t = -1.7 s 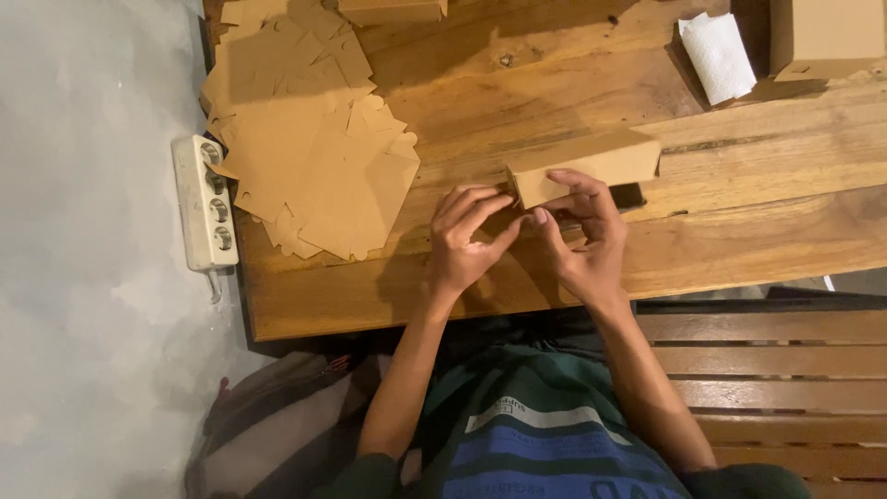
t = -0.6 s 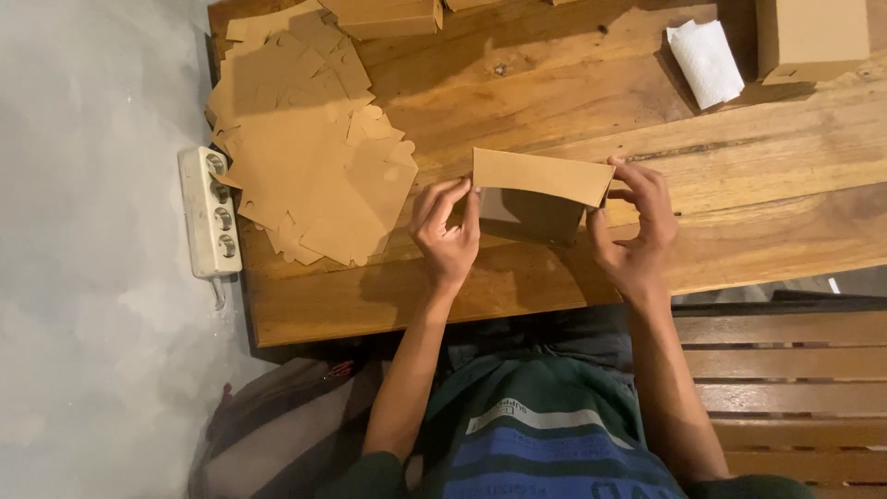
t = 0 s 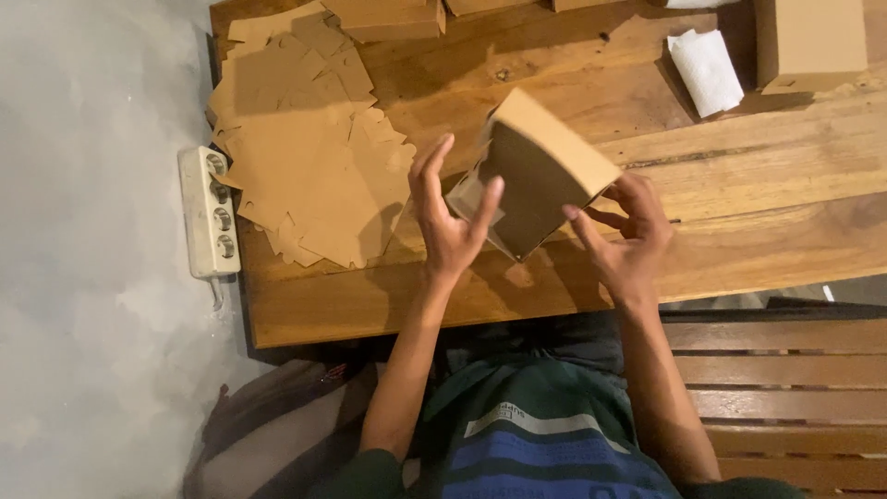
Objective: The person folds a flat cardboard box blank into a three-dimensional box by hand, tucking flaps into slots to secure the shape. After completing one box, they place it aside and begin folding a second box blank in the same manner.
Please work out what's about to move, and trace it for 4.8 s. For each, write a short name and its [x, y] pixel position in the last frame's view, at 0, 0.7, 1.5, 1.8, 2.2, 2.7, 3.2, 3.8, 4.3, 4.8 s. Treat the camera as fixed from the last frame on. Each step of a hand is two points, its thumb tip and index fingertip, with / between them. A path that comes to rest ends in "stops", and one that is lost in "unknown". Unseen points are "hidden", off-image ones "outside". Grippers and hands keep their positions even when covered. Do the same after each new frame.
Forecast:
folded brown cardboard box: [535, 173] [549, 161] [526, 177] [525, 179] [514, 188] [511, 193] [504, 184] [604, 136] outside outside
left hand: [496, 182]/[450, 140] [544, 251]/[477, 161] [542, 242]/[508, 164] [544, 242]/[515, 166] [436, 185]/[435, 183] [506, 183]/[501, 134] [508, 183]/[498, 139] [521, 178]/[513, 128] [549, 169]/[523, 128] [551, 164]/[526, 121]
right hand: [569, 206]/[606, 168] [575, 206]/[608, 173] [535, 243]/[562, 195] [536, 246]/[561, 198] [537, 255]/[544, 214] [484, 255]/[524, 178] [498, 238]/[522, 171] [601, 198]/[607, 97] outside outside

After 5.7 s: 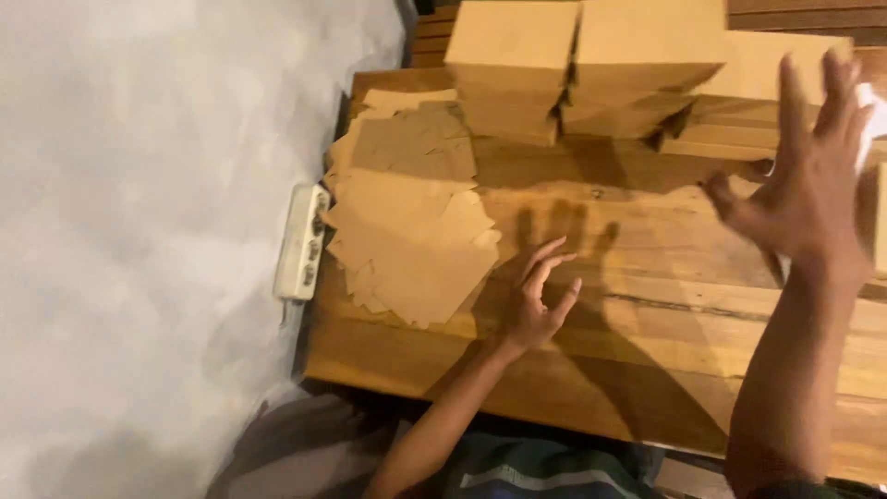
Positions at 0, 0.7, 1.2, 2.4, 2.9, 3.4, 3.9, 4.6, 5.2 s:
flat die-cut cardboard box blank: [413, 245] [413, 245] [444, 230] [546, 260] [586, 279] [581, 276] [578, 277] [576, 281] [572, 274]
left hand: [578, 284]/[575, 259] [524, 283]/[500, 247] [456, 261]/[457, 251] [418, 257]/[436, 274] [465, 440]/[487, 370] outside unknown
right hand: [713, 176]/[791, 58] [552, 276]/[554, 235] [549, 262]/[547, 226] [645, 247]/[645, 256] [672, 293]/[689, 321] [666, 295]/[668, 300] [665, 294]/[670, 308] [666, 285]/[674, 268] [633, 317]/[644, 287]

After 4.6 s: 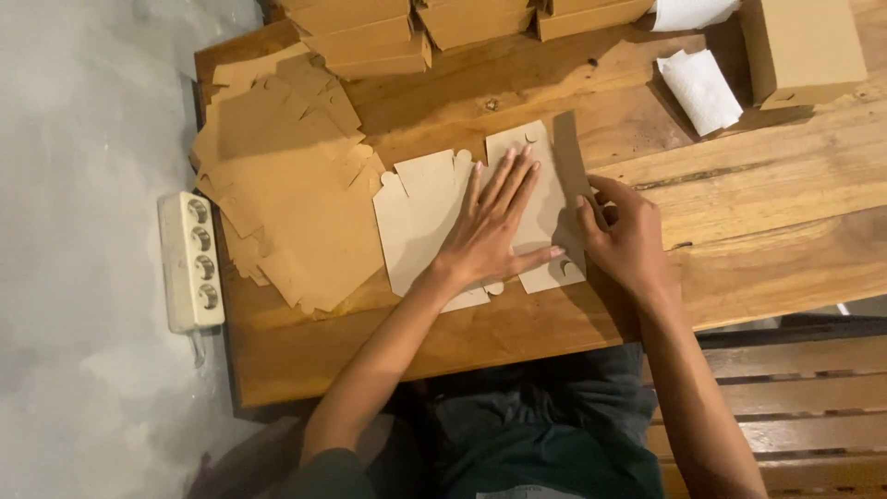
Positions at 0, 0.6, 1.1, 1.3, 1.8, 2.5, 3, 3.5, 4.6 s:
left hand: [562, 257]/[538, 167] [558, 258]/[550, 168] [557, 276]/[550, 176] [557, 276]/[551, 177] [558, 277]/[550, 178] [557, 275]/[541, 170] [548, 237]/[541, 173] stops
right hand: [576, 202]/[579, 185] [554, 242]/[556, 210] [564, 278]/[588, 221] [572, 271]/[592, 216] [558, 229]/[582, 170] [545, 145]/[572, 91] [555, 197]/[579, 144] [571, 257]/[598, 202] [544, 144]/[578, 99]

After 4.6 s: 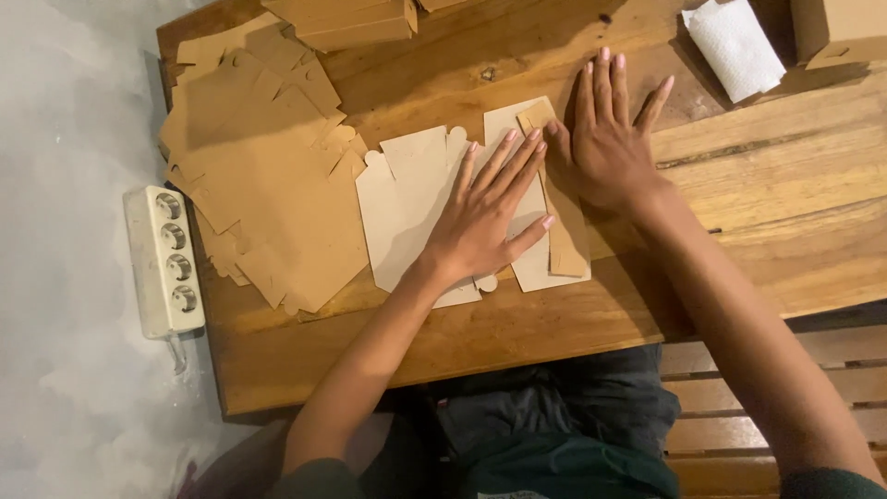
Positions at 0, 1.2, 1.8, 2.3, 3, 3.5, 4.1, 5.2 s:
left hand: [552, 219]/[544, 145] [566, 254]/[544, 150] [565, 252]/[544, 146] [563, 249]/[544, 146] [563, 248]/[543, 147] [564, 247]/[544, 145] [563, 248]/[544, 146] [554, 239]/[542, 152]
right hand: [546, 117]/[586, 61] [576, 241]/[596, 183] [557, 165]/[594, 105] [549, 110]/[588, 54] [573, 214]/[603, 146] [578, 232]/[612, 164] [556, 142]/[593, 82] [574, 228]/[608, 153]

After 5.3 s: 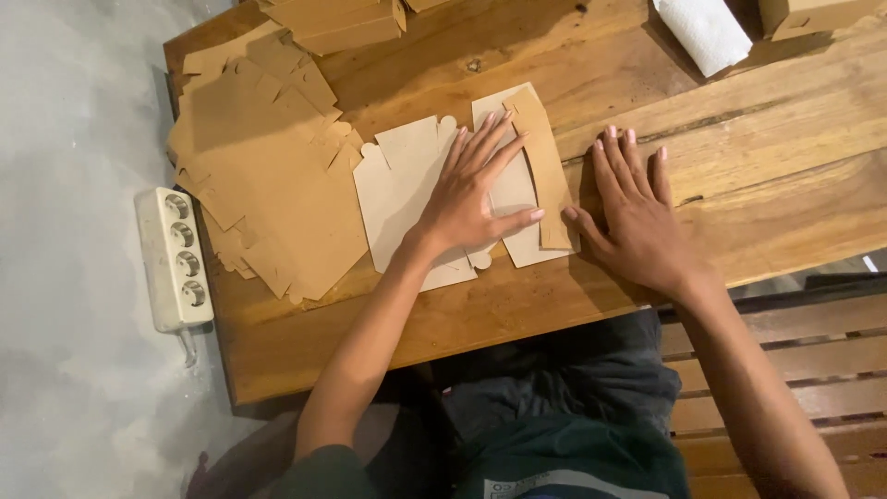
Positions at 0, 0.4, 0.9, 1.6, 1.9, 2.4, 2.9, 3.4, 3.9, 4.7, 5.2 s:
flat die-cut cardboard box blank: [466, 187] [466, 191] [492, 160] [481, 187] [504, 218] [499, 203] [481, 221] stops
left hand: [544, 214]/[530, 134] [539, 212]/[519, 122] [518, 203]/[525, 191] [402, 152]/[413, 132] [313, 101]/[348, 78] [533, 231]/[529, 162] [541, 223]/[507, 164] [564, 260]/[546, 164] [564, 257]/[539, 158] stops
right hand: [567, 209]/[595, 138] [534, 200]/[571, 133] [605, 87]/[581, 91] [585, 245]/[559, 251] [604, 247]/[586, 248] [612, 199]/[597, 197] [558, 202]/[578, 141] [575, 234]/[612, 175] [563, 187]/[600, 131] [562, 157]/[592, 102] [586, 226]/[621, 164]

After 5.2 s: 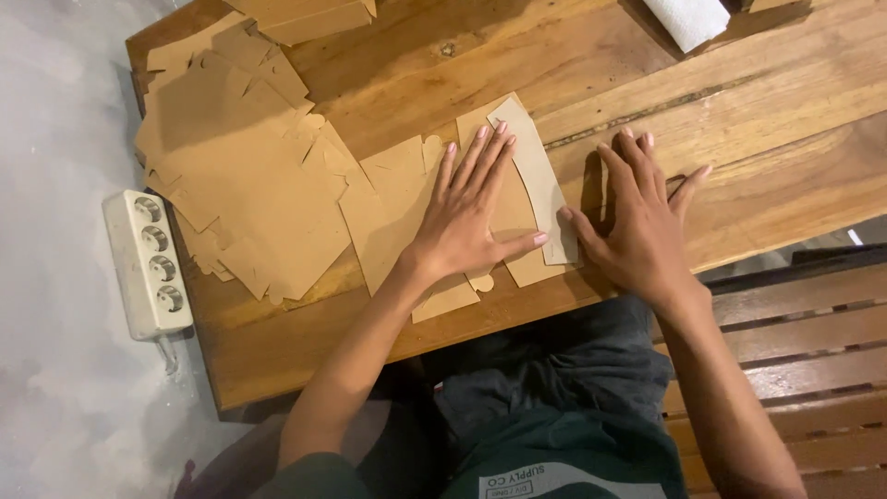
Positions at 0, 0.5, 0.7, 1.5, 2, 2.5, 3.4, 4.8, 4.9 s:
right hand: [568, 210]/[600, 145] [553, 183]/[585, 120] [537, 153]/[566, 93] [538, 150]/[567, 86] [567, 218]/[593, 154] [549, 182]/[583, 116] [544, 164]/[571, 104] [524, 119]/[558, 58] [525, 122]/[557, 59]

